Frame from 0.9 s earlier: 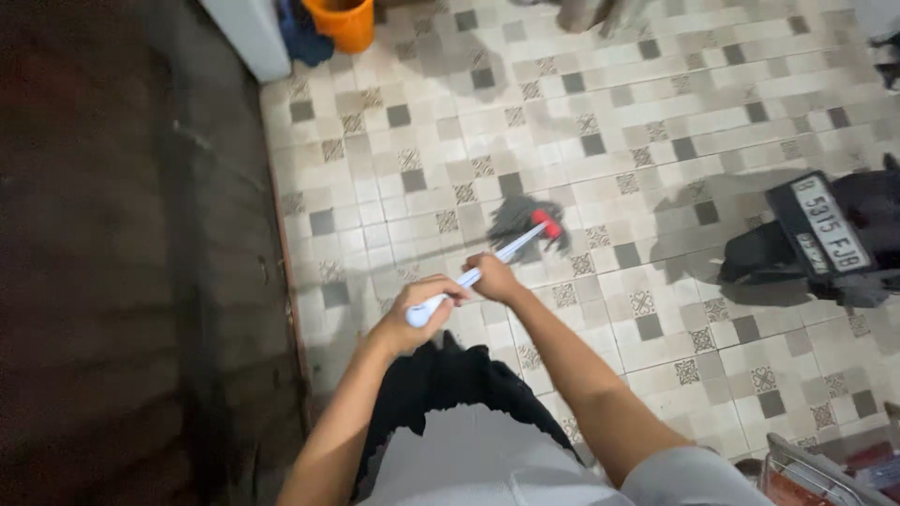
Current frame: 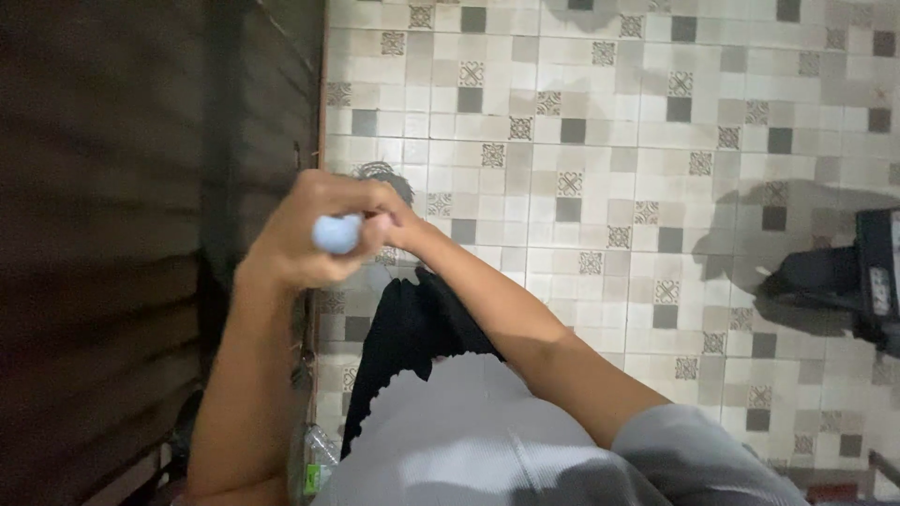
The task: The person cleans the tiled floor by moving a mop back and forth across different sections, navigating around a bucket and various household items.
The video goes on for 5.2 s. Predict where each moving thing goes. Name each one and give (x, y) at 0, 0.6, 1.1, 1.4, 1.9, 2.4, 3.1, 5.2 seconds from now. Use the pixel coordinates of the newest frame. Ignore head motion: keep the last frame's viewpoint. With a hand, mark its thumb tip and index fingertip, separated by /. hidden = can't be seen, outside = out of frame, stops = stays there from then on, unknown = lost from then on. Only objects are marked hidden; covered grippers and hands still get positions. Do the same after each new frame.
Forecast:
gray string mop with pale blue handle and red clamp: (352, 222) (537, 213) (312, 218) (332, 232) (500, 272) (336, 303) (494, 324) (715, 163)
left hand: (394, 216)/(400, 222) (449, 269)/(458, 269) (270, 312)/(275, 314) (287, 335)/(289, 334) (407, 337)/(416, 340) (214, 387)/(229, 384) (402, 385)/(409, 386) unknown
right hand: (348, 213)/(340, 207) (483, 228)/(490, 231) (293, 242)/(310, 238) (311, 253)/(326, 250) (457, 269)/(466, 275) (301, 295)/(300, 286) (440, 304)/(444, 299) (703, 149)/(694, 171)

